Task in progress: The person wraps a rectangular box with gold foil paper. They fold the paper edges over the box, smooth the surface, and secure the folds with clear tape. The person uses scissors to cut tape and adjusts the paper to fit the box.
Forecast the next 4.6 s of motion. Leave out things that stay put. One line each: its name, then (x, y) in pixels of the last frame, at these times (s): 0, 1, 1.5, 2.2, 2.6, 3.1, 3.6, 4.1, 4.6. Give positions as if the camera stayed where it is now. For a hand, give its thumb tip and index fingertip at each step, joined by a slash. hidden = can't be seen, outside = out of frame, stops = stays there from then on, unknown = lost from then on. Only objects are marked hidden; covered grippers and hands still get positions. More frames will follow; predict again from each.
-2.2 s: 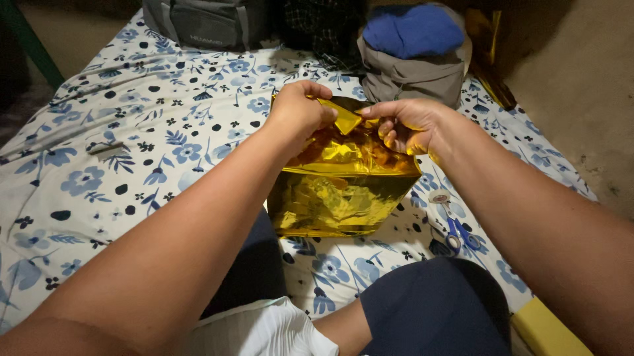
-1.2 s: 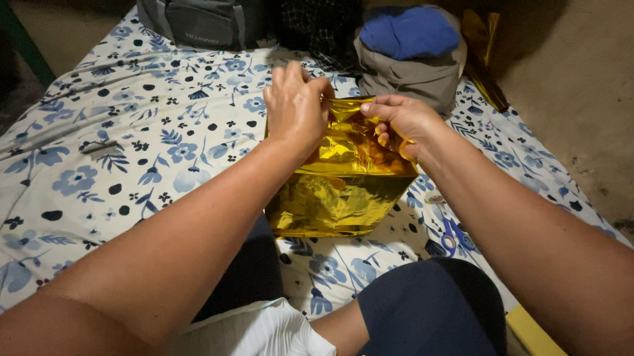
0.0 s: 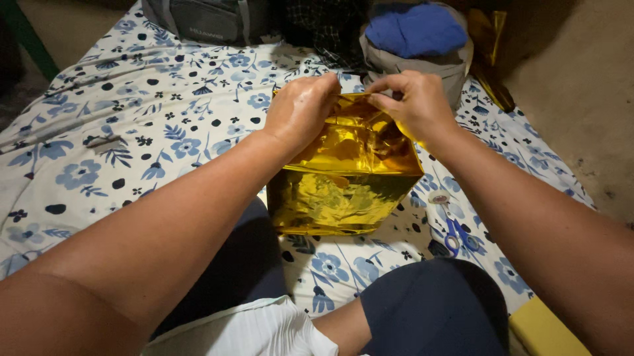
left hand: (331, 93)/(329, 93) (326, 114)/(329, 111) (324, 113)/(326, 112) (327, 115)/(330, 116) (325, 115)/(329, 114) (323, 126)/(328, 126) (339, 134)/(329, 125) (348, 142)/(340, 126) (346, 147)/(346, 124)
right hand: (369, 100)/(370, 87) (375, 121)/(377, 100) (384, 120)/(373, 111) (373, 125)/(368, 109) (368, 125)/(366, 113) (373, 136)/(365, 125) (369, 137)/(363, 126) (389, 125)/(385, 118) (380, 137)/(370, 126)

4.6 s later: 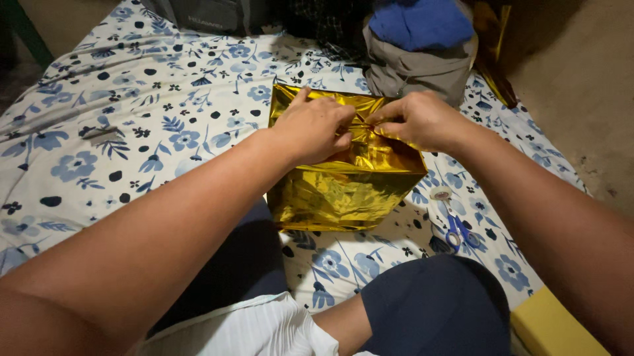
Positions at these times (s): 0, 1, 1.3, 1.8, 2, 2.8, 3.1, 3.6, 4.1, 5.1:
strip of clear tape: hidden hidden hidden hidden hidden (348, 86) (374, 76) (391, 78) (392, 86) (370, 91)
left hand: (347, 140)/(347, 118) (344, 138)/(352, 127) (339, 140)/(347, 125) (355, 136)/(349, 118) (353, 139)/(343, 131) (346, 142)/(342, 131) (345, 143)/(340, 130) (345, 135)/(337, 101) (343, 142)/(337, 82) (348, 144)/(336, 84)
right hand: (381, 131)/(371, 120) (392, 114)/(381, 103) (387, 49)/(378, 42) (371, 67)/(362, 71) (373, 71)/(361, 77) (372, 40)/(355, 47) (379, 51)/(360, 58) (401, 60)/(376, 64) (416, 56)/(392, 60) (393, 56)/(364, 68)

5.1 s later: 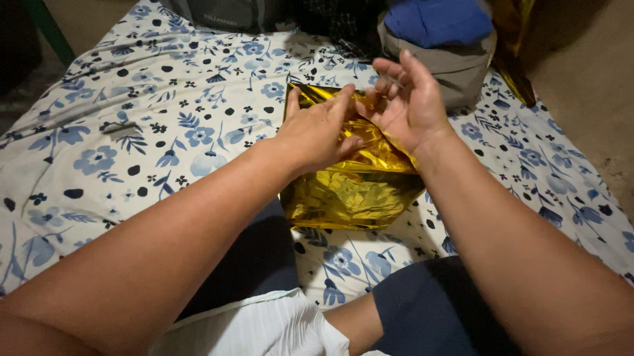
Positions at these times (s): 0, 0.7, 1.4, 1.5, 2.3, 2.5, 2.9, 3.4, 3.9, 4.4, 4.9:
strip of clear tape: (384, 89) hidden hidden hidden (412, 91) (411, 97) (393, 102) (381, 104) (379, 104) (381, 103) (385, 93)
left hand: (360, 142)/(349, 82) (343, 126)/(352, 121) (367, 130)/(365, 117) (363, 136)/(365, 122) (363, 130)/(362, 128) (363, 129)/(360, 126) (361, 115)/(365, 106) (368, 105)/(367, 105) (365, 108)/(368, 109) (372, 113)/(368, 111) (366, 116)/(361, 118)
right hand: (408, 53)/(379, 66) (413, 61)/(379, 79) (429, 62)/(392, 76) (446, 54)/(407, 67) (415, 72)/(408, 67) (409, 83)/(404, 67) (401, 93)/(385, 71) (392, 93)/(371, 72) (387, 94)/(366, 70) (391, 96)/(368, 73) (383, 98)/(368, 86)

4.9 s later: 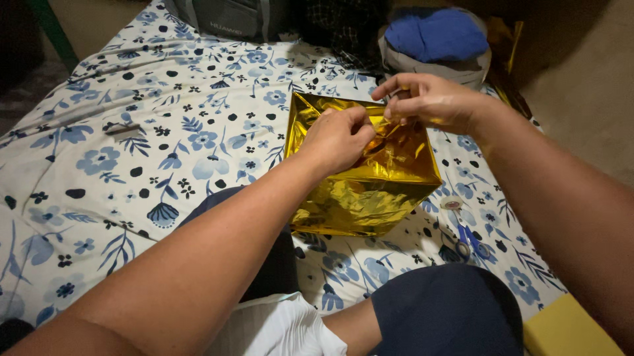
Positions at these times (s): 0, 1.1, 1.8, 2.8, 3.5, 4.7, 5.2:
strip of clear tape: (389, 105) (374, 124) (370, 137) (366, 134) (368, 137) hidden hidden
left hand: (371, 127)/(365, 128) (355, 131)/(358, 116) (358, 130)/(352, 117) (370, 146)/(358, 116) (368, 147)/(356, 115) (364, 147)/(353, 139) (354, 136)/(349, 133)
right hand: (387, 110)/(373, 98) (383, 123)/(363, 113) (379, 125)/(363, 113) (371, 133)/(368, 111) (375, 139)/(388, 96) (395, 142)/(384, 128) (387, 149)/(366, 134)

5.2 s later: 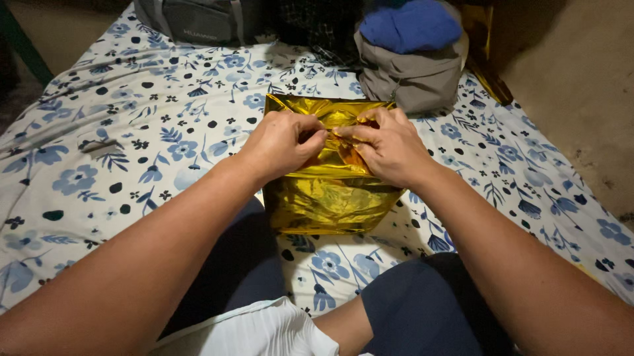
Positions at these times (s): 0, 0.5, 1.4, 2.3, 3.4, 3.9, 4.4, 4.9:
left hand: (324, 135)/(320, 133) (312, 141)/(314, 134) (312, 137)/(311, 134) (322, 137)/(311, 131) (317, 138)/(307, 136) stops
right hand: (361, 146)/(338, 132) (364, 145)/(335, 124) (359, 147)/(334, 133) (478, 174)/(472, 176) (463, 229)/(462, 240) (463, 227)/(462, 238) (453, 227)/(460, 237) (456, 228)/(461, 235)

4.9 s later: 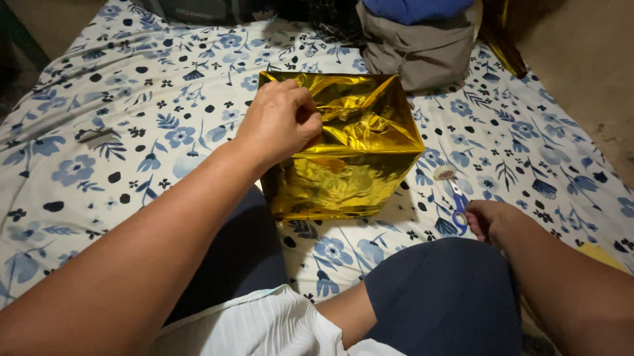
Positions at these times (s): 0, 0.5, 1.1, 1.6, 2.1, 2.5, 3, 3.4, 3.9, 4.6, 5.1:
strip of clear tape: hidden hidden hidden hidden hidden hidden (333, 95) (326, 91) (323, 96) (331, 103) (323, 105)
left hand: (317, 116)/(304, 115) (315, 116)/(304, 115) (312, 118)/(303, 118) (314, 118)/(304, 117) (315, 118)/(305, 116) (311, 90)/(308, 107) (313, 86)/(314, 102) (308, 91)/(311, 91) (317, 97)/(310, 95) (312, 104)/(309, 100) (312, 103)/(308, 101)
right hand: (464, 207)/(469, 214) (466, 199)/(471, 214) (470, 213)/(474, 219) (474, 205)/(475, 214) (483, 127)/(483, 135) (380, 76)/(388, 84) (337, 86)/(339, 93) (333, 83)/(342, 91) (326, 93)/(335, 100) (346, 100)/(348, 92) (330, 111)/(339, 91)

